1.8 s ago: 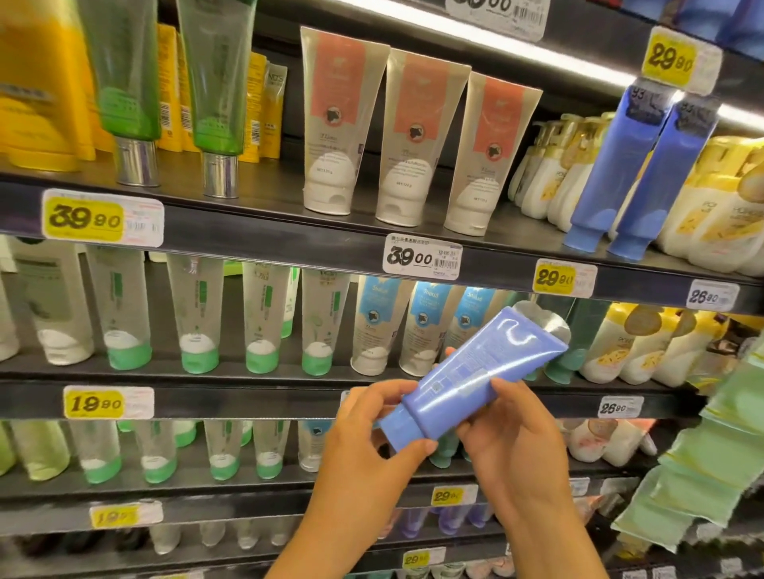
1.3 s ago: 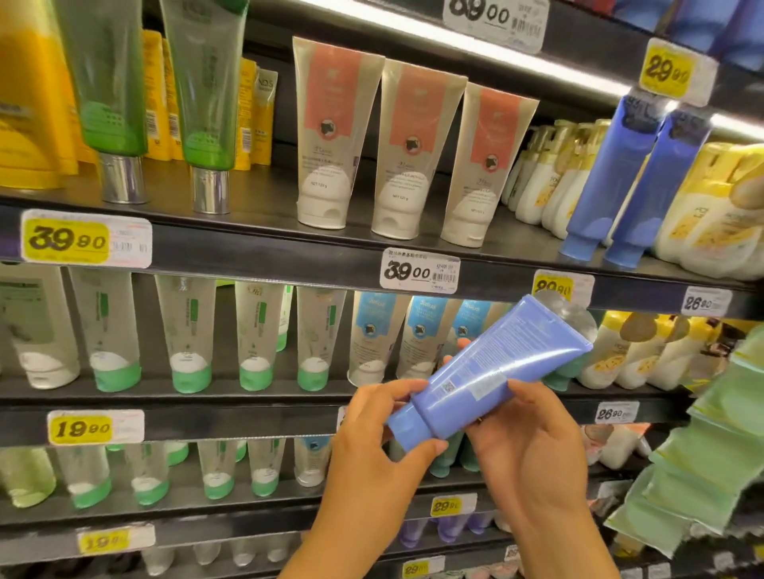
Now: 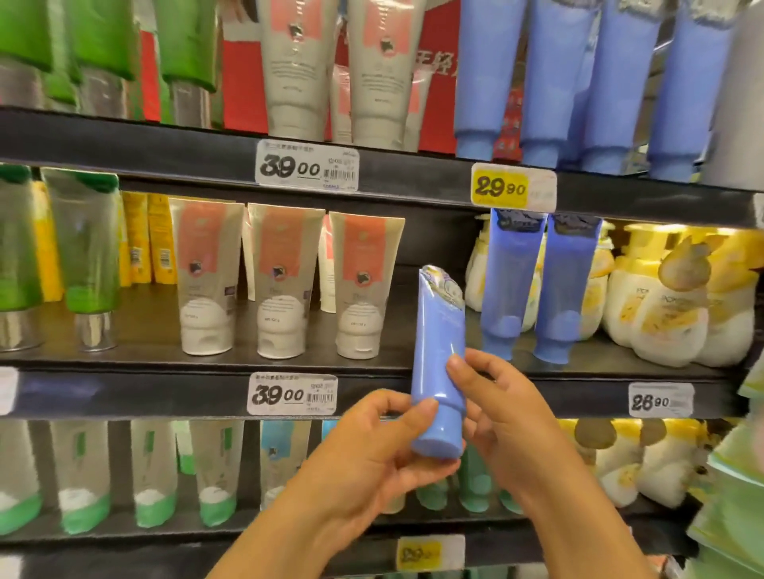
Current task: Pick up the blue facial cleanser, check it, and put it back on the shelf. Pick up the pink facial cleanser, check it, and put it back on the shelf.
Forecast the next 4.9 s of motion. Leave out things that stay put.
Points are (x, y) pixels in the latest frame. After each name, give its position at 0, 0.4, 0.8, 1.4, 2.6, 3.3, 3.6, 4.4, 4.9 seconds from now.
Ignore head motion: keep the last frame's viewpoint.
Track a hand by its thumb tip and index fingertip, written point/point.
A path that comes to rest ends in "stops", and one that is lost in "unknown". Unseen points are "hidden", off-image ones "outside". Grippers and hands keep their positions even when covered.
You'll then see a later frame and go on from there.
blue facial cleanser tube: (438, 358) (451, 312) (450, 285) (448, 286) (452, 275) stops
pink and white cleanser tube: (363, 284) (363, 284) (363, 284) (362, 285) (362, 406) (320, 527) (325, 535) outside outside
left hand: (438, 413)/(428, 411) (422, 356)/(416, 347) (376, 317)/(346, 273) (383, 319)/(349, 278) (375, 468)/(360, 395) (261, 566)/(309, 554) outside outside outside
right hand: (448, 370)/(437, 354) (446, 338)/(443, 309) (431, 304)/(463, 264) (420, 328)/(453, 289) (382, 396)/(368, 384) (329, 522)/(326, 497) (334, 544)/(330, 513) outside outside

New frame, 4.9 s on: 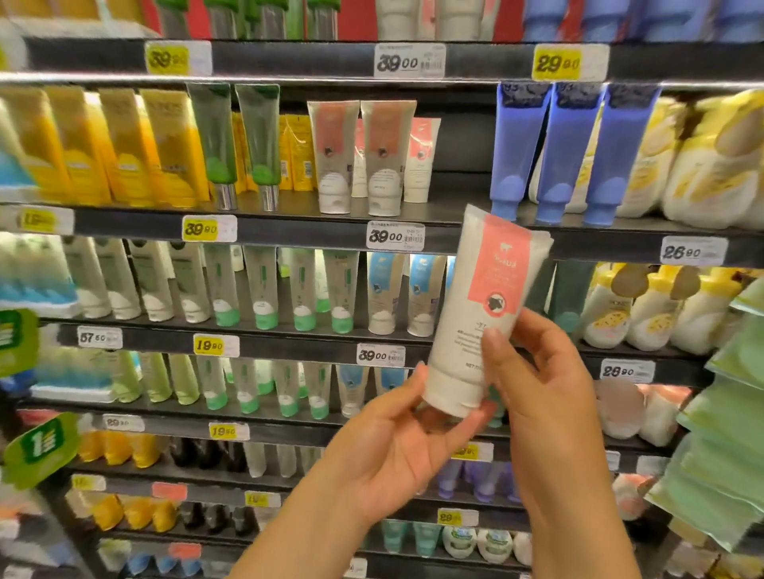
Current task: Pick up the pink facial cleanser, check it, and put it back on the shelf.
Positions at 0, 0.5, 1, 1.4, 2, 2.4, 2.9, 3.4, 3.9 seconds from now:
pink and white cleanser tube: (482, 310) (459, 286) (493, 321) (494, 321) (491, 316) (499, 345) (489, 350) (492, 359) (491, 350)
left hand: (435, 366)/(483, 364) (417, 346)/(449, 337) (440, 362)/(478, 373) (447, 380)/(476, 377) (443, 373)/(486, 371) (452, 391)/(470, 386) (460, 401)/(476, 394) (486, 435)/(464, 371) (476, 396)/(470, 386)
right hand: (491, 333)/(492, 303) (475, 307)/(482, 283) (501, 323)/(472, 306) (509, 329)/(477, 313) (513, 332)/(507, 314) (503, 338)/(469, 329) (506, 356)/(482, 334) (515, 352)/(468, 345) (506, 356)/(482, 343)

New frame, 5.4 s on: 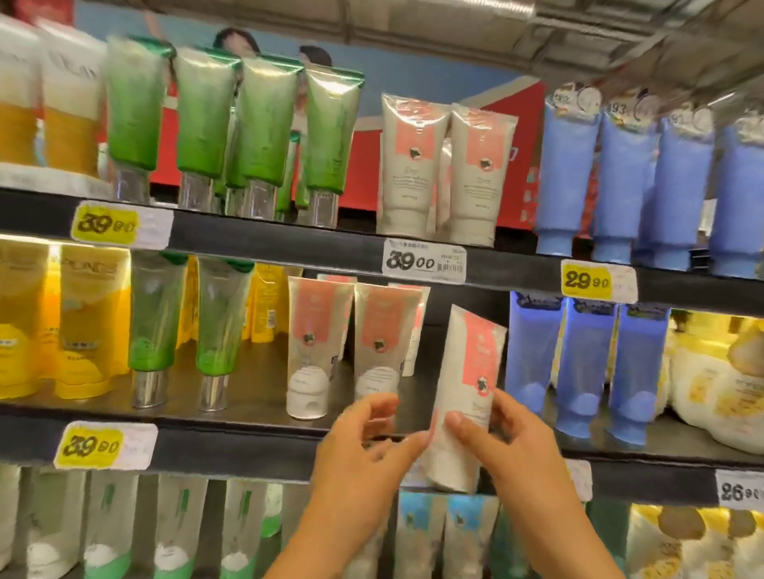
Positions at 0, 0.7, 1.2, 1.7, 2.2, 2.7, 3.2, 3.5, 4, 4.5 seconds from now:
pink and white cleanser tube: (466, 398) (457, 362) (450, 359) (451, 355) stops
pink and white cleanser tube: (382, 346) (382, 346) (382, 354) (389, 375) (391, 498) outside outside outside outside outside
left hand: (425, 434)/(407, 401) (391, 384)/(353, 352) (398, 394)/(366, 358) (413, 426)/(386, 385) (417, 571)/(391, 510) outside outside outside outside outside
right hand: (444, 419)/(452, 388) (426, 386)/(463, 352) (429, 392)/(452, 358) (429, 386)/(457, 350) (444, 473)/(440, 455) outside/(423, 578) outside outside outside outside

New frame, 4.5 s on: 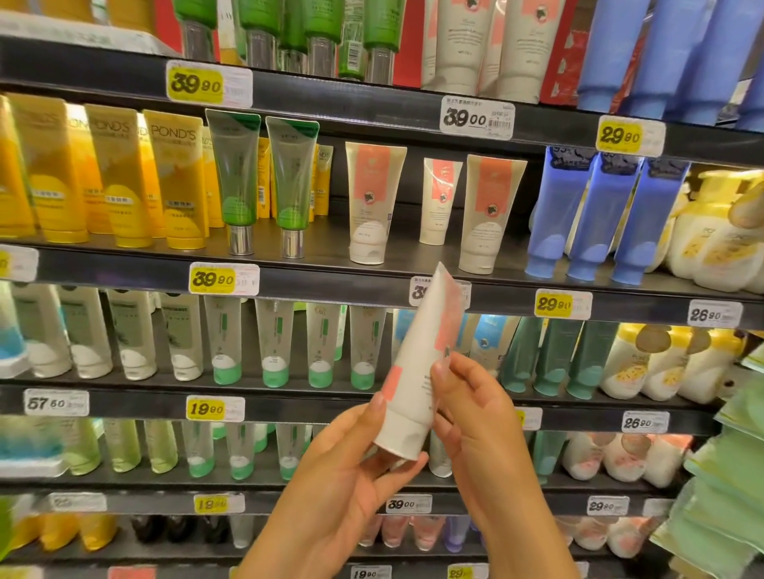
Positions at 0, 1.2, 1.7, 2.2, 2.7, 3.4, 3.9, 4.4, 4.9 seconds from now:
pink and white cleanser tube: (423, 362) (430, 385) (432, 382) (432, 397) (437, 398) (420, 427) (418, 432) (431, 408) (452, 413)
left hand: (390, 406)/(416, 405) (388, 445)/(394, 428) (397, 446)/(415, 428) (408, 472)/(396, 426) (387, 447)/(417, 441) (398, 465)/(443, 459) (405, 452)/(438, 451) (418, 482)/(398, 419) (425, 479)/(420, 418)
right hand: (436, 369)/(421, 348) (436, 390)/(422, 365) (450, 394)/(441, 368) (429, 403)/(426, 363) (443, 402)/(433, 369) (437, 397)/(406, 400) (434, 401)/(400, 404) (436, 405)/(413, 391) (462, 419)/(440, 384)

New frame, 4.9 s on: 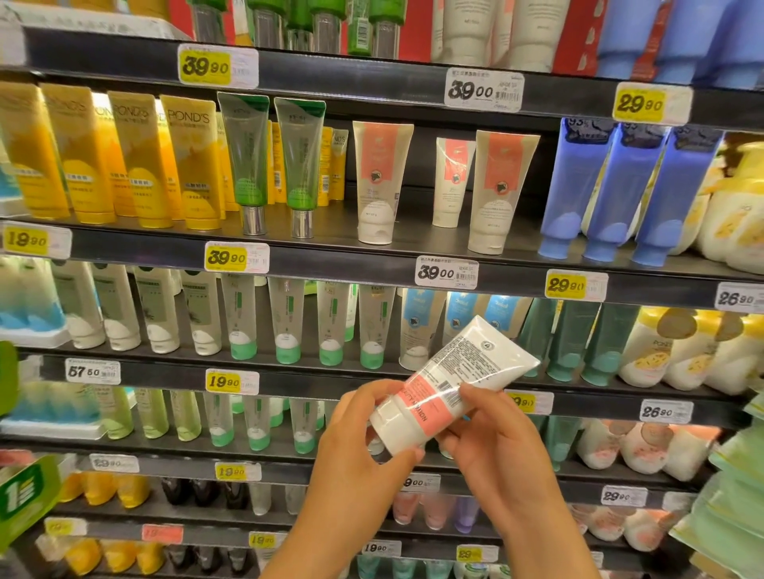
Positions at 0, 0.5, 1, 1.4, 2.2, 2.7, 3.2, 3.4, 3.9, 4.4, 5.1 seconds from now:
pink and white cleanser tube: (449, 387) (452, 359) (466, 318) (449, 280) (431, 185) (430, 193) (439, 195) (439, 195) (438, 188) stops
pink and white cleanser tube: (380, 181) (380, 181) (380, 181) (380, 181) (380, 181) (379, 190) (376, 190) (370, 191) (373, 183) (418, 285) (466, 363)
left hand: (421, 449)/(415, 390) (451, 424)/(431, 377) (464, 378)/(457, 360) (445, 312)/(452, 317) (375, 211)/(360, 189) (393, 220)/(369, 182) (392, 223)/(367, 188) (390, 225)/(363, 189) (398, 218)/(374, 187) (445, 326)/(417, 284) (446, 401)/(454, 390)
right hand: (458, 392)/(440, 360) (488, 349)/(465, 328) (469, 327)/(461, 300) (458, 273)/(440, 268) (410, 205)/(427, 174) (406, 217)/(437, 176) (412, 228)/(439, 200) (413, 225)/(446, 200) (419, 214)/(447, 189) (437, 260)/(428, 256) (478, 345)/(457, 340)

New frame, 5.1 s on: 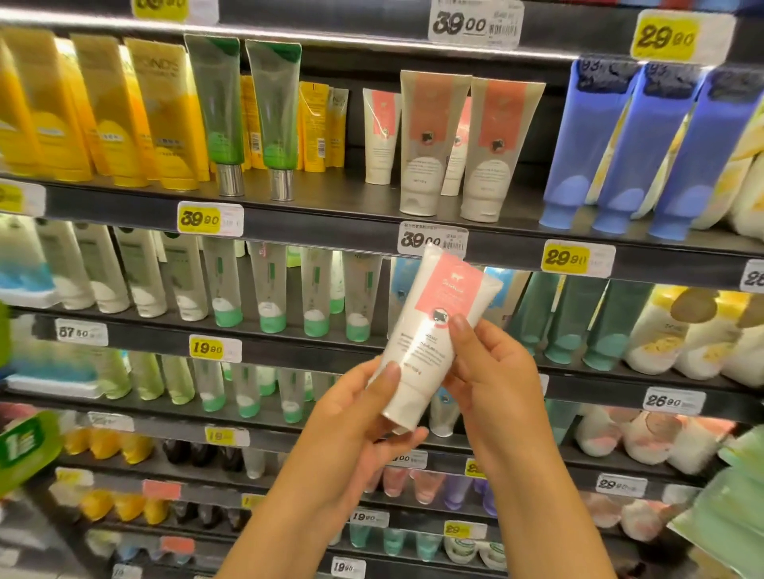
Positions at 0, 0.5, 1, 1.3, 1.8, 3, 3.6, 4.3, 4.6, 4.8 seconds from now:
pink and white cleanser tube: (431, 337) (352, 260) (280, 269) (229, 277) (201, 312) (214, 320) (206, 349) (234, 346) (222, 354) (221, 353)
left hand: (402, 376)/(418, 365) (305, 317)/(343, 309) (230, 325)/(278, 328) (188, 337)/(236, 329) (160, 356)/(209, 343) (166, 371)/(213, 373) (153, 393)/(234, 371) (203, 408)/(218, 359) (190, 404)/(193, 348) (195, 400)/(187, 345)
right hand: (449, 318)/(430, 312) (367, 253)/(371, 239) (295, 263)/(333, 246) (238, 277)/(277, 259) (187, 305)/(242, 281) (212, 334)/(263, 309) (191, 347)/(243, 325) (238, 349)/(250, 332) (232, 349)/(251, 328) (225, 356)/(242, 332)

